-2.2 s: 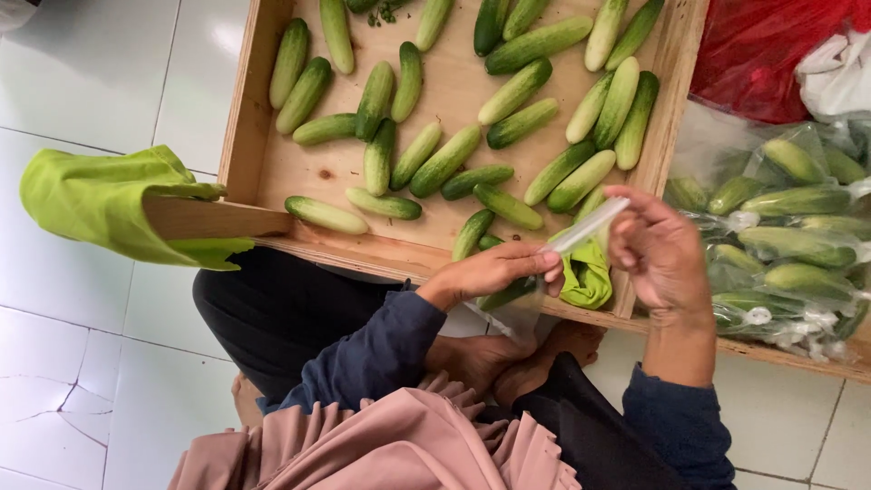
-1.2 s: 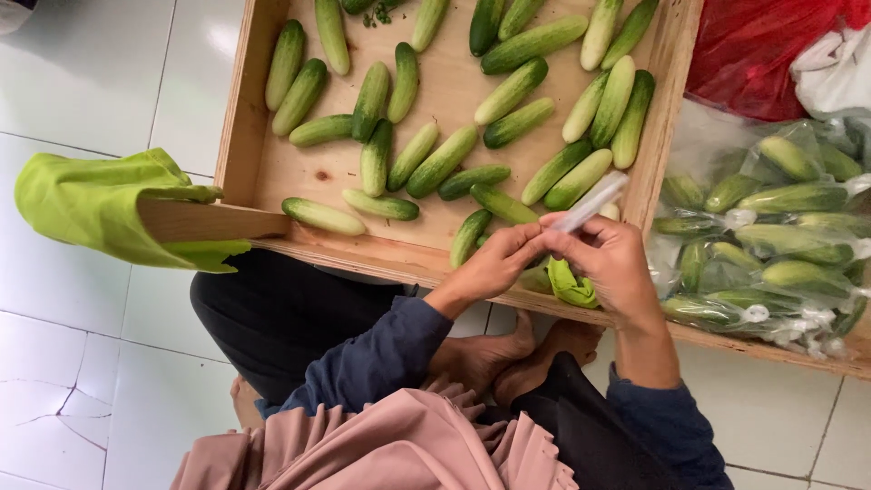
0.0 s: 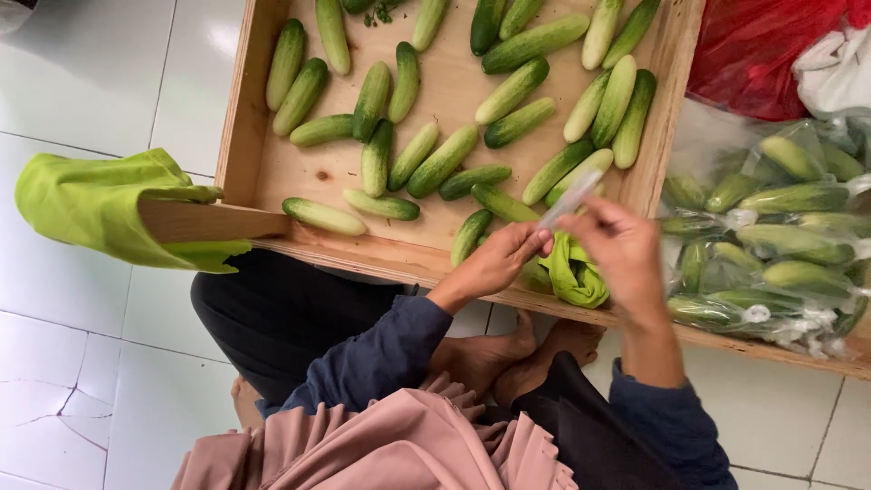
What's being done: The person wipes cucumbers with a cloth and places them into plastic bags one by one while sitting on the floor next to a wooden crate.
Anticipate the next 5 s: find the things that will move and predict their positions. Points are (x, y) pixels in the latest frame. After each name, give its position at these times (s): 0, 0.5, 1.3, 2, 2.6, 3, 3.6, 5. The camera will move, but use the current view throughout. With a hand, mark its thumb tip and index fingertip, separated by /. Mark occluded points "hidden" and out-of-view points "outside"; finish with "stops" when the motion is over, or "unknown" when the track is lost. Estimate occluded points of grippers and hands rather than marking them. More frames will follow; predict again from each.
clear plastic bag with cucumber: (535, 267) (536, 271) (534, 274) (532, 276) (495, 249) (492, 250) (503, 254) (525, 267)
small lime green cloth: (576, 272) (576, 272) (576, 272) (576, 272) (570, 280) (637, 302) (666, 299) (623, 302)
left hand: (548, 229)/(546, 257) (555, 238)/(550, 262) (541, 244)/(533, 264) (544, 260)/(537, 260) (500, 213)/(506, 213) (487, 205)/(497, 210) (491, 203)/(505, 206) (546, 226)/(559, 224)
right hand: (561, 221)/(566, 203) (579, 202)/(576, 206) (555, 235)/(543, 221) (555, 244)/(553, 239) (584, 267)/(571, 246) (668, 289)/(671, 256) (600, 278)/(608, 261) (517, 282)/(508, 263)

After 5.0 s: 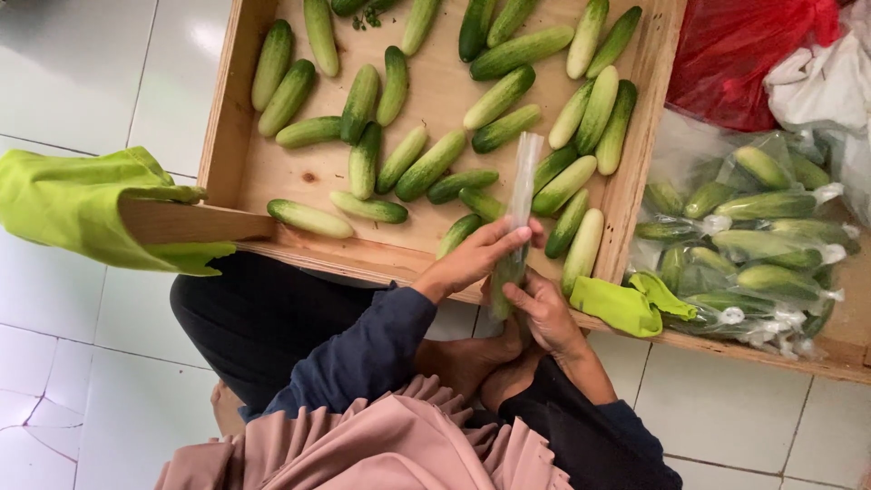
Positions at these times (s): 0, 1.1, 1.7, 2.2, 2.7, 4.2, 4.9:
clear plastic bag with cucumber: (509, 272) (488, 289) (493, 291) (488, 290) (490, 295) (472, 289) (511, 274)
left hand: (530, 232)/(543, 230) (530, 253)/(525, 275) (541, 259)/(533, 279) (528, 247)/(526, 272) (538, 251)/(533, 275) (527, 247)/(517, 272) (527, 253)/(514, 269)
right hand: (502, 286)/(493, 267) (636, 208)/(625, 205) (614, 205)/(598, 207) (561, 230)/(547, 222) (608, 207)/(594, 210) (555, 250)/(519, 215) (547, 239)/(540, 266)

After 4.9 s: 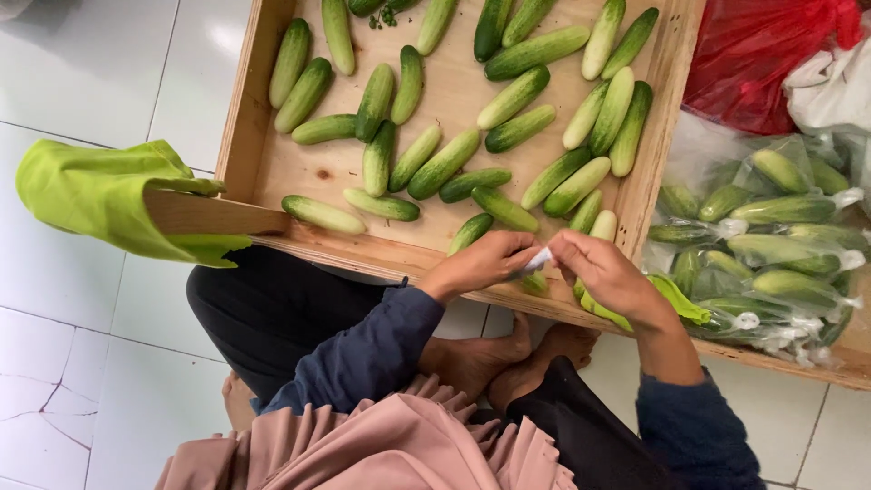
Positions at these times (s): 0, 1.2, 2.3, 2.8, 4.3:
left hand: (541, 252)/(527, 268) (528, 235)/(536, 226) (534, 254)/(527, 248) (532, 247)/(523, 245) (529, 260)/(537, 248)
right hand: (561, 239)/(553, 266) (538, 243)/(532, 232) (540, 250)/(541, 241) (538, 256)/(548, 236) (541, 251)/(546, 251)

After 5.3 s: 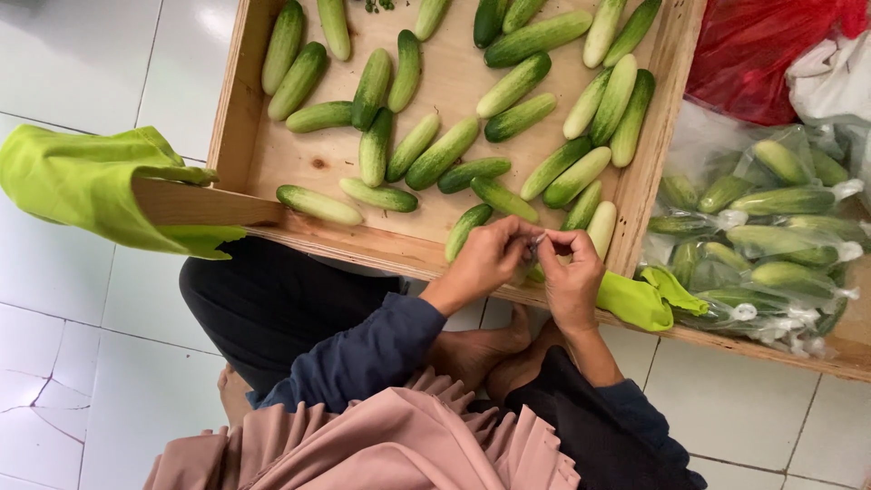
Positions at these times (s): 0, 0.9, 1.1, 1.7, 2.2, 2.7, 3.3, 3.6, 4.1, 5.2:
clear plastic bag with cucumber: (528, 265) (517, 264) (517, 265) (516, 262) (532, 251) (524, 241) (539, 224) (560, 225) (601, 221) (605, 190)
medium green cucumber: (505, 199) (505, 199) (505, 199) (505, 199) (505, 199) (505, 199) (505, 199) (505, 199) (505, 199) (492, 181)
long green cucumber: (555, 167) (555, 167) (555, 167) (555, 167) (555, 167) (555, 167) (555, 167) (555, 167) (555, 167) (546, 151)
two-tone green cucumber: (582, 207) (582, 207) (582, 207) (582, 207) (582, 207) (582, 207) (582, 207) (582, 207) (582, 207) (558, 217)
pale cucumber: (599, 231) (599, 231) (599, 231) (599, 231) (599, 231) (599, 231) (599, 231) (599, 231) (599, 231) (570, 239)
short green cucumber: hidden hidden hidden hidden hidden hidden hidden hidden (525, 254) (529, 208)
left hand: (528, 241)/(541, 234) (528, 237)/(526, 235) (523, 233)/(523, 234) (526, 234)/(527, 234) (536, 226)/(536, 225) (523, 205)/(521, 206) (536, 242)/(534, 211) (545, 244)/(545, 221) (523, 259)/(534, 243) (507, 217)/(520, 196)
right hand: (544, 236)/(548, 234) (532, 245)/(531, 218) (515, 250)/(530, 218) (522, 248)/(535, 227) (506, 258)/(531, 244) (506, 264)/(526, 248) (513, 256)/(521, 252) (534, 248)/(541, 246) (579, 226)/(608, 219) (586, 193)/(608, 189)

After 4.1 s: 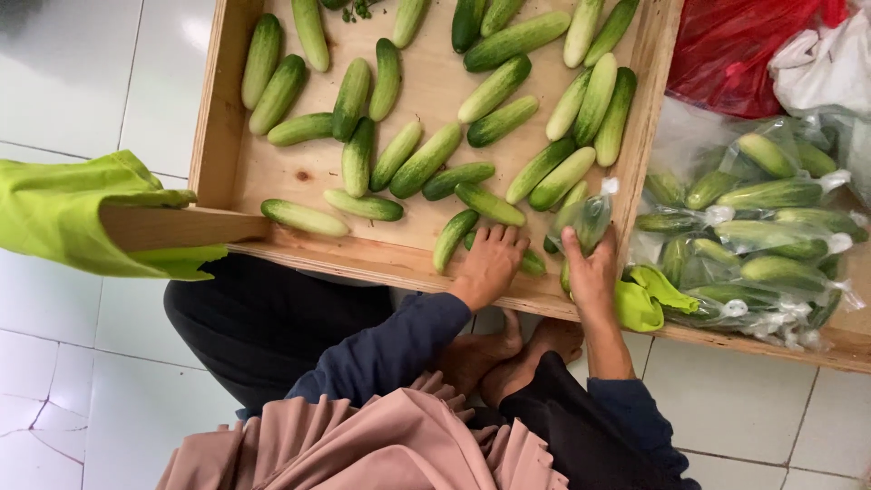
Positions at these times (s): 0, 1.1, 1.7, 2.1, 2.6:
clear plastic bag with cucumber: (588, 220) (592, 188) (580, 151) (582, 145) (548, 156)
curved green cucumber: (455, 240) (438, 225) (462, 247) (457, 231) (450, 208)
medium green cucumber: (490, 204) (474, 185) (461, 136) (458, 129) (458, 129)
small dark green cucumber: (459, 180) (453, 172) (435, 173) hidden hidden
long green cucumber: (540, 170) (529, 152) (521, 120) (509, 107) (509, 107)
light green cucumber: (562, 178) (559, 172) (546, 140) (542, 123) (542, 123)
two-tone green cucumber: (565, 218) (543, 219) (512, 179) (482, 156) (482, 156)
pale cucumber: (568, 272) (550, 244) (518, 203) (514, 189) (498, 187)
short green cucumber: (514, 256) (516, 209) (509, 162) hidden hidden
dark-tipped green cucumber: (502, 120) (502, 120) (492, 101) (482, 90) (482, 90)
pale-ended green cucumber: (494, 88) (494, 88) (483, 75) (473, 65) (473, 65)
left hand: (513, 261)/(523, 244) (494, 219)/(506, 197) (492, 168)/(505, 150) (464, 203)/(443, 167) (461, 210)/(433, 188)
right hand: (565, 227)/(596, 218) (572, 192)/(595, 187) (554, 156)/(580, 144) (561, 145)/(588, 136) (527, 158)/(550, 145)

